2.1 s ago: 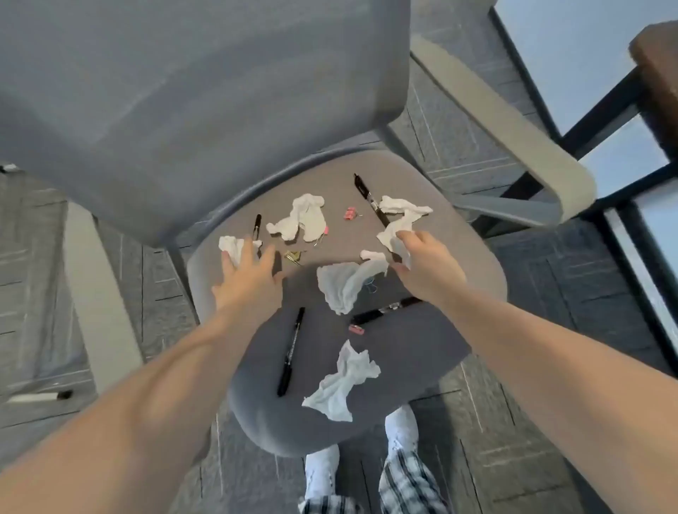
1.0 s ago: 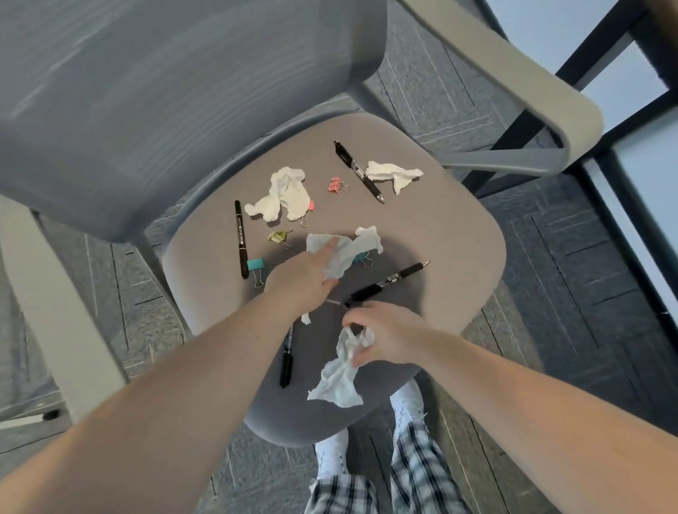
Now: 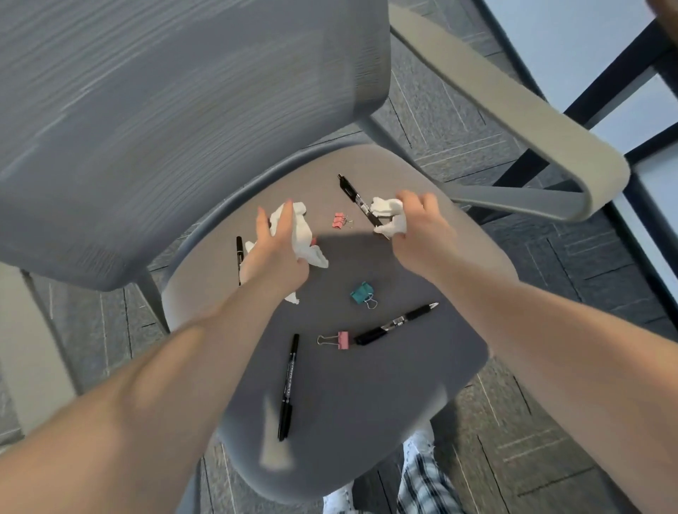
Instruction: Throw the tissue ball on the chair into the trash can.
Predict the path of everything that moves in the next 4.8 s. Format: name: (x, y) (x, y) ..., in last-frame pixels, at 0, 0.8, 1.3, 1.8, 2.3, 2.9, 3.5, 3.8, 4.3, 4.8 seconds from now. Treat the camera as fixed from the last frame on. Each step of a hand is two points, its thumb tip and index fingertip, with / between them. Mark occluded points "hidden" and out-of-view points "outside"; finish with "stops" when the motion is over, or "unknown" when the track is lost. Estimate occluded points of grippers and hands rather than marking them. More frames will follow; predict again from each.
small crumpled white tissue: (291, 298) (325, 292) (520, 388) outside outside outside hidden hidden hidden hidden
wide crumpled white tissue: (314, 255) (346, 266) (559, 376) outside outside outside hidden hidden hidden hidden
long crumpled white tissue: (390, 226) (427, 234) outside outside outside outside outside outside hidden hidden
large crumpled white tissue: (291, 225) (343, 226) (569, 326) outside outside outside outside outside hidden hidden
narrow crumpled white tissue: (387, 208) (425, 229) (677, 363) outside outside outside outside outside hidden hidden
left hand: (296, 261)/(290, 207) (326, 241)/(327, 229) (550, 324)/(535, 308) outside outside outside outside outside outside outside/(505, 431)
right hand: (406, 231)/(399, 197) (440, 239)/(437, 233) outside outside outside outside outside outside outside outside/(586, 479)

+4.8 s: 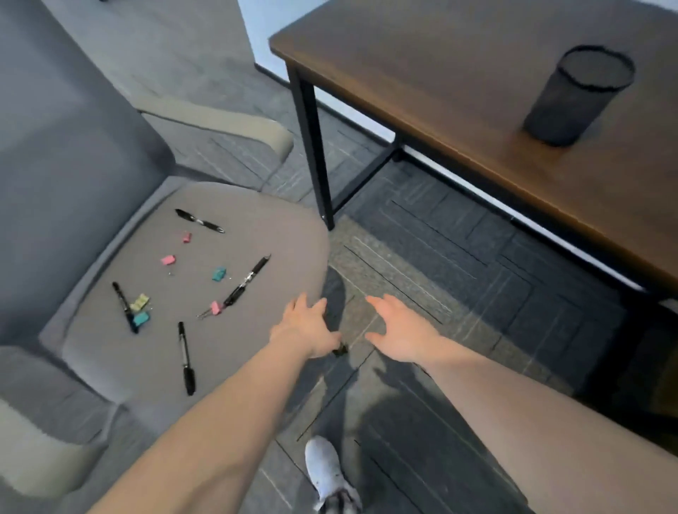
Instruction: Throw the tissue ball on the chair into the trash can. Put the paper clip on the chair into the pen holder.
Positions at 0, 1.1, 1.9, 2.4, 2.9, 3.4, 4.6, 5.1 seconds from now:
teal binder clip: (219, 274) hidden hidden hidden (183, 243) hidden (226, 232) (332, 135)
coral pink binder clip: (168, 260) (168, 260) (168, 260) (168, 260) (168, 260) (172, 263) (203, 259) (285, 157)
small pink binder clip: (186, 237) (186, 237) (186, 237) (186, 237) (186, 237) (182, 238) (224, 235) (321, 143)
left hand: (343, 331)/(321, 296) (160, 317)/(151, 303) (140, 315)/(148, 301) (151, 305)/(150, 293) (154, 269)/(147, 266) (171, 264)/(165, 266) (198, 257)/(192, 259) (278, 162)/(273, 162)
right hand: (366, 332)/(366, 292) (222, 282)/(201, 273) (206, 282)/(197, 281) (208, 304)/(205, 293) (188, 243)/(188, 239) (179, 243)/(187, 238) (222, 230)/(232, 236) (317, 141)/(333, 153)

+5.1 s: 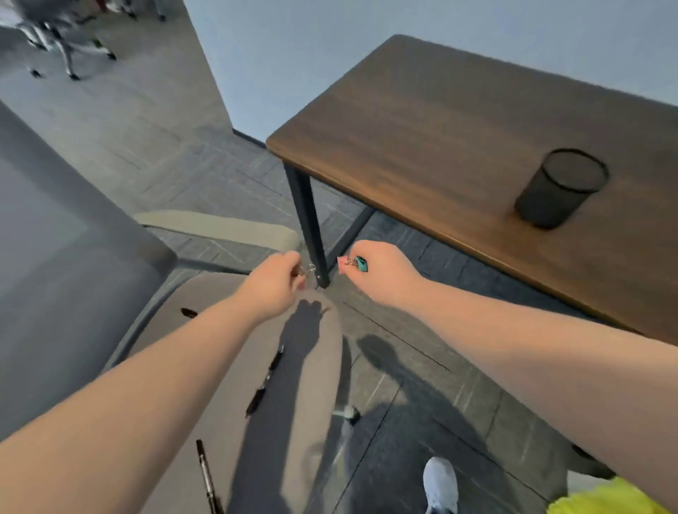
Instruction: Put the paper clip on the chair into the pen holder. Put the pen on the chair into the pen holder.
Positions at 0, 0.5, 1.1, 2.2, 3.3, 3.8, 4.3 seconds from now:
teal binder clip: (361, 264) (587, 185) (567, 171) (533, 182) (539, 200) stops
coral pink binder clip: (307, 271) (529, 175) (599, 137) hidden hidden hidden hidden
small pink binder clip: (344, 261) (610, 162) (605, 152) hidden hidden hidden hidden
left hand: (300, 275)/(296, 277) (514, 183)/(506, 183) (581, 150)/(583, 144) (590, 166)/(579, 143) (267, 321)/(249, 270) (205, 444)/(184, 407) (218, 458)/(184, 426)
right hand: (340, 259)/(357, 269) (607, 161)/(614, 166) (602, 150)/(612, 154) (583, 162)/(578, 146) (306, 292)/(279, 249) (259, 382)/(226, 369) (276, 384)/(244, 377)

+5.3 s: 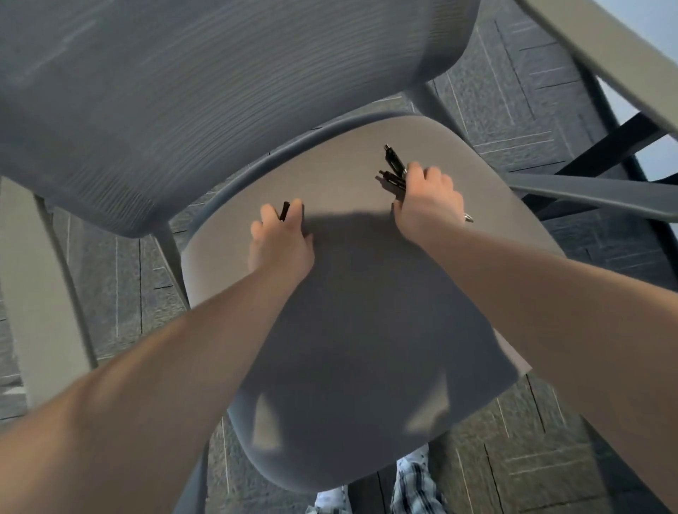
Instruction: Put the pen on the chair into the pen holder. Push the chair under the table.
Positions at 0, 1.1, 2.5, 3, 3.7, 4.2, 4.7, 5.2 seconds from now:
black marker pen: hidden (446, 224) hidden hidden outside stops
black marker pen: (284, 214) (494, 226) hidden hidden hidden hidden hidden hidden
black retractable pen: (400, 185) (512, 250) hidden hidden hidden hidden hidden hidden
black retractable pen: (403, 172) (543, 259) hidden hidden hidden hidden hidden hidden
left hand: (307, 231)/(296, 206) (436, 235)/(442, 235) unknown
right hand: (408, 201)/(415, 172) (559, 285)/(552, 279) unknown

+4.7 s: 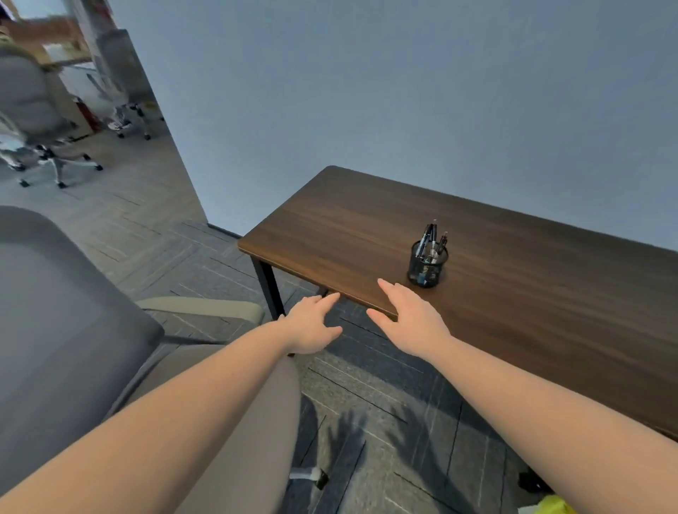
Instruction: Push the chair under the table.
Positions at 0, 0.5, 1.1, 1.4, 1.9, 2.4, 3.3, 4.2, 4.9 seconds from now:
gray office chair: (132, 382) (132, 382) (132, 382) (132, 382) (132, 382) outside outside outside outside
left hand: (343, 326)/(337, 289) (185, 400)/(174, 350) outside outside outside outside outside outside outside/(224, 481)
right hand: (367, 307)/(379, 276) (246, 363)/(261, 310) outside outside outside outside outside outside outside

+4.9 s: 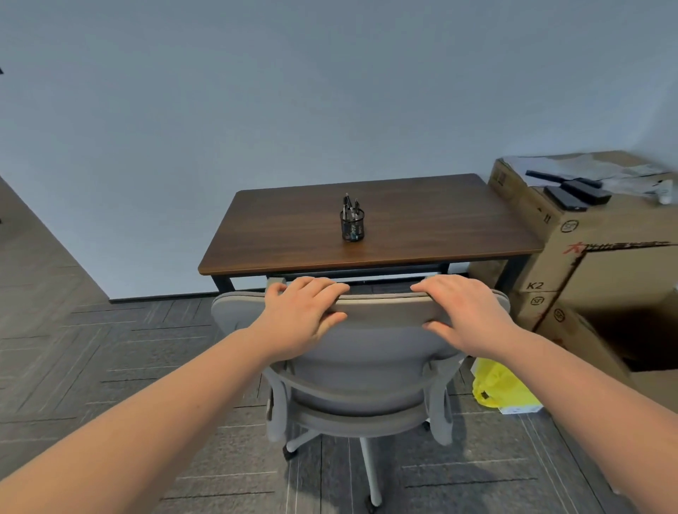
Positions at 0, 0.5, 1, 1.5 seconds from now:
gray office chair: (360, 366) (372, 351) (373, 344) (374, 344)
left hand: (345, 312)/(348, 285) (370, 284)/(372, 259) (376, 284)/(377, 259) (398, 289)/(393, 263)
right hand: (422, 327)/(413, 287) (436, 301)/(431, 265) (448, 302)/(444, 274) (466, 298)/(457, 267)

